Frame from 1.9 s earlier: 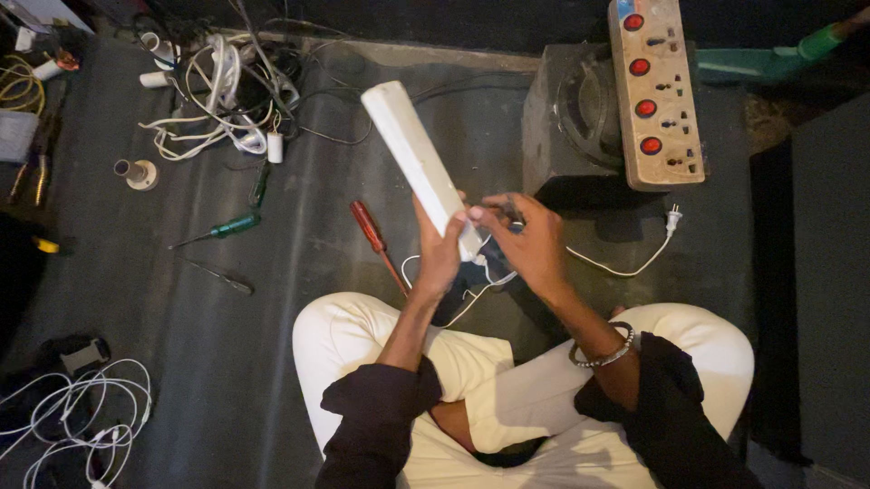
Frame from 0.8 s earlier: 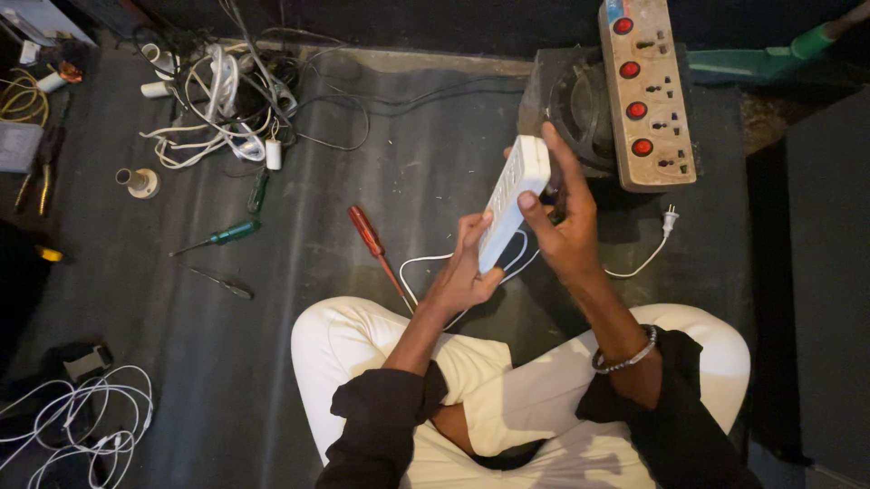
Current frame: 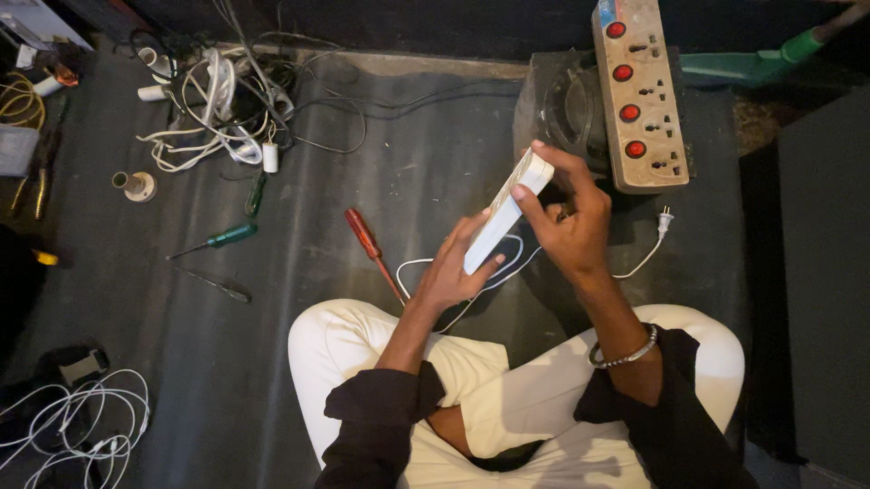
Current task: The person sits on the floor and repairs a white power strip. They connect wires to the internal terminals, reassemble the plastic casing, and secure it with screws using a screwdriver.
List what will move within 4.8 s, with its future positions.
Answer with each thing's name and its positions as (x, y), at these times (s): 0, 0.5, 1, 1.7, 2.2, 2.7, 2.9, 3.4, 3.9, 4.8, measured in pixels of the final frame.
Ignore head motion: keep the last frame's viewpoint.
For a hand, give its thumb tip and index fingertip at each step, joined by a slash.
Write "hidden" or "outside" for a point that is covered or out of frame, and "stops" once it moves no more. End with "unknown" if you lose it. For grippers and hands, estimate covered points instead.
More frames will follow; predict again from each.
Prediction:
white power strip: (508, 208) (510, 211) (499, 217) (474, 230) (462, 209) (368, 186) (364, 188) (376, 188) stops
green-handled screwdriver: (563, 212) (579, 198) (564, 201) (513, 210) (514, 194) (505, 206) (509, 216) (470, 251) (498, 287) (485, 286)
left hand: (498, 259)/(485, 208) (499, 267)/(495, 215) (502, 260)/(489, 209) (483, 228)/(478, 218) (480, 226)/(468, 203) (397, 200)/(384, 188) (388, 195)/(377, 186) (402, 207)/(389, 187) (399, 208)/(400, 189) (383, 206)/(385, 184)
right hand: (518, 191)/(540, 148) (546, 186)/(559, 137) (522, 189)/(533, 172) (486, 212)/(489, 195) (494, 191)/(500, 168) (509, 213)/(503, 190) (518, 225)/(515, 211) (478, 251)/(466, 236) (494, 262)/(495, 253) (505, 243)/(501, 241)

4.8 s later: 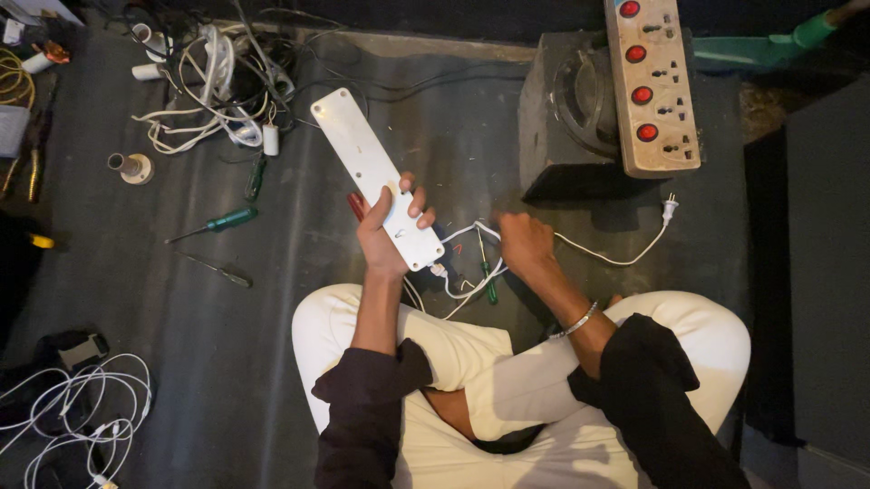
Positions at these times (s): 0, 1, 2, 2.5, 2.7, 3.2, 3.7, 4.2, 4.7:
white power strip: (377, 179) (379, 180) (398, 182) (403, 181) (396, 184) (408, 187) (422, 191) stops
left hand: (384, 191)/(386, 168) (390, 192)/(392, 168) (412, 198)/(414, 176) (421, 199)/(419, 172) (408, 201)/(426, 192) (429, 221)/(436, 197) (438, 228)/(443, 191) (442, 225)/(447, 195) (418, 205)/(443, 193)
right hand: (506, 231)/(503, 228) (487, 246)/(496, 238) (497, 213)/(499, 210) (469, 204)/(468, 193) (471, 226)/(463, 213) stops

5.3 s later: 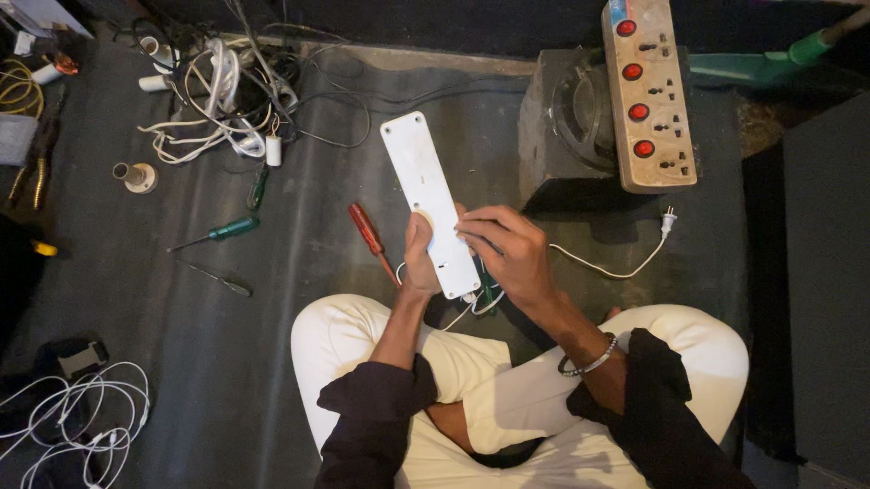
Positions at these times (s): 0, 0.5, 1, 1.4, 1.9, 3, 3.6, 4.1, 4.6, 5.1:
white power strip: (430, 205) (432, 204) (427, 204) (423, 204) (401, 198) (406, 197) (414, 200) stops
green-handled screwdriver: (487, 284) (487, 284) (487, 284) (487, 284) (485, 279) (490, 216) (491, 210) (484, 215) (474, 226) (472, 213)
left hand: (412, 217)/(458, 214) (412, 217)/(452, 206) (405, 214)/(449, 207) (401, 212)/(447, 204) (383, 201)/(417, 193) (384, 203)/(423, 194) (392, 205)/(436, 200) (398, 206)/(439, 201) stops
right hand: (464, 238)/(461, 223) (463, 239)/(462, 223) (453, 244)/(458, 227) (457, 244)/(461, 216) (479, 268)/(497, 256) (490, 214)/(504, 200) (496, 210)/(504, 194) (490, 222)/(500, 198) (462, 242)/(498, 215) (479, 222)/(489, 198)

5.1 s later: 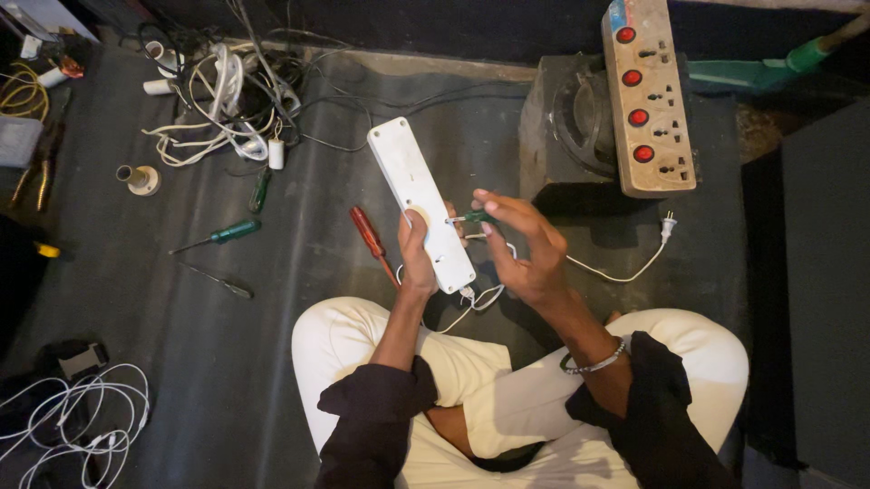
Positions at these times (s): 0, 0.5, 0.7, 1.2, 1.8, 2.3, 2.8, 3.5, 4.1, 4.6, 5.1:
green-handled screwdriver: (474, 217) (487, 215) (480, 209) (483, 209) (477, 214) (484, 213) (479, 215) (486, 214) (489, 217) (494, 213) (480, 213)
right hand: (481, 227)/(491, 203) (486, 219)/(518, 200) (499, 215)/(506, 191) (504, 212)/(512, 197) (491, 221)/(505, 207) (497, 216)/(512, 208) (493, 220)/(510, 208) (500, 211)/(527, 199) (492, 218)/(524, 203) (495, 211)/(532, 197) (481, 225)/(507, 201)

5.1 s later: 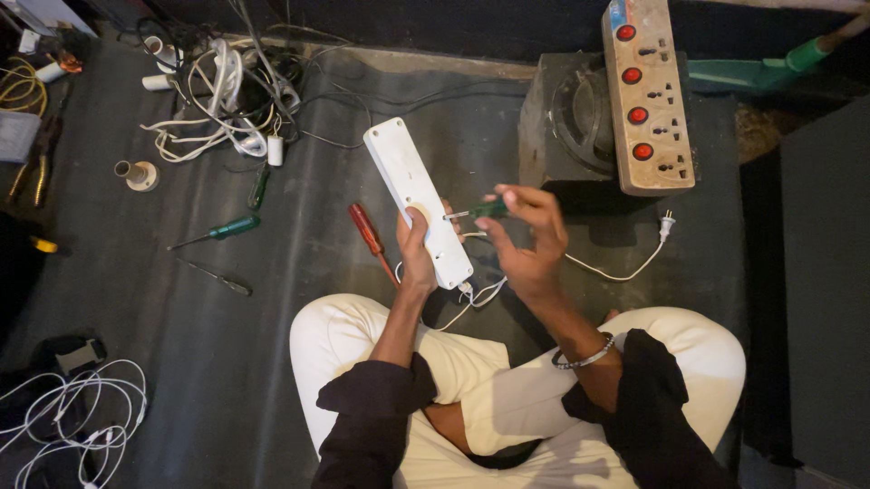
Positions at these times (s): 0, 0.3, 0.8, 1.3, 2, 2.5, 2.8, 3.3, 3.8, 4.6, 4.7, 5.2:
white power strip: (417, 204) (417, 202) (415, 202) (432, 204) (411, 200) (409, 194) (419, 194) (428, 198) (435, 201) (444, 202) (445, 203) (456, 212)
green-handled screwdriver: (480, 211) (487, 207) (480, 204) (489, 212) (492, 204) (476, 230) (466, 238) hidden hidden (500, 190) (498, 196) (485, 219)
left hand: (407, 208)/(435, 201) (406, 208)/(433, 199) (424, 203)/(425, 193) (466, 221)/(407, 186) (438, 217)/(409, 185) (437, 213)/(416, 182) (433, 203)/(433, 188) (413, 207)/(450, 201) (420, 213)/(457, 208) (435, 209)/(450, 192) (440, 207)/(450, 187) (454, 225)/(455, 191)
right hand: (480, 223)/(506, 199) (503, 212)/(527, 182) (499, 207)/(514, 187) (498, 208)/(508, 188) (495, 201)/(505, 183) (463, 238)/(465, 217) (462, 248)/(462, 225) (462, 243)/(468, 238) (465, 229)/(468, 233) (477, 182)/(483, 170) (470, 189)/(473, 176) (461, 211)/(458, 189)

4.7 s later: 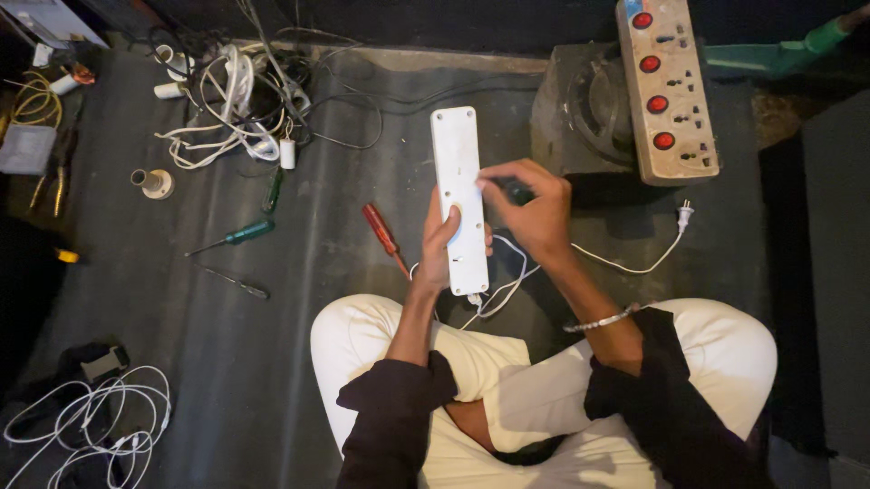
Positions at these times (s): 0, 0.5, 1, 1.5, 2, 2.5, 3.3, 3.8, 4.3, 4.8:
white power strip: (459, 201) (470, 209) stops
green-handled screwdriver: (514, 192) (502, 216) (490, 225) (491, 223) (494, 217) (529, 198) (504, 173) (488, 187) stops
left hand: (454, 205)/(464, 185) (469, 223)/(469, 189) (470, 223)/(468, 191) (474, 228)/(471, 194) (475, 224)/(474, 190) (470, 220)/(472, 192) (466, 212)/(468, 195) stops
right hand: (485, 186)/(488, 172) (477, 208)/(473, 186) (492, 221)/(474, 197) (490, 221)/(469, 201) (485, 216)/(468, 197) (500, 174)/(494, 164) (502, 183)/(534, 134) (490, 198)/(506, 159) (485, 204)/(503, 165) (489, 197)/(499, 167)

